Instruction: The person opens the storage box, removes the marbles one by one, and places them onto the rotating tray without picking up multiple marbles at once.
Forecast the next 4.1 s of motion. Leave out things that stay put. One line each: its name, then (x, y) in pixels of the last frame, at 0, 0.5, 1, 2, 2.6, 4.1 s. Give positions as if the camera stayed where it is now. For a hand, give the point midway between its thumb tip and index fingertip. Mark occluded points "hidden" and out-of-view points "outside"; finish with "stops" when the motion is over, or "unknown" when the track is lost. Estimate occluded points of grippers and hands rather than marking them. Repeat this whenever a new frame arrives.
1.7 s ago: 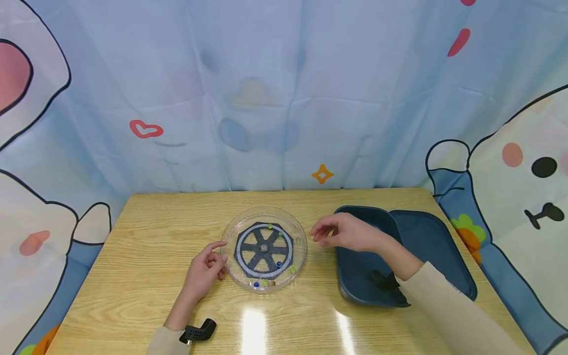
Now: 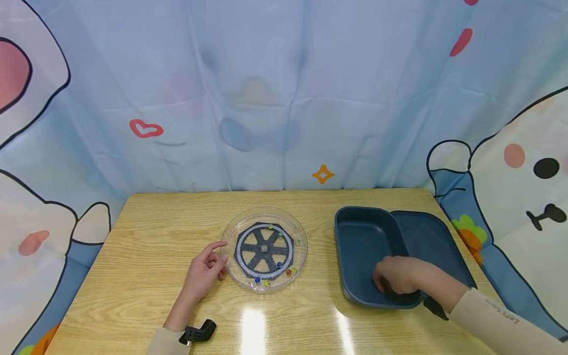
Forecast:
small amber glass marble: hidden hidden hidden hidden (367, 279) (289, 259)
right hand: (402, 284) (395, 291) (393, 297) (389, 297) (380, 275) (304, 255)

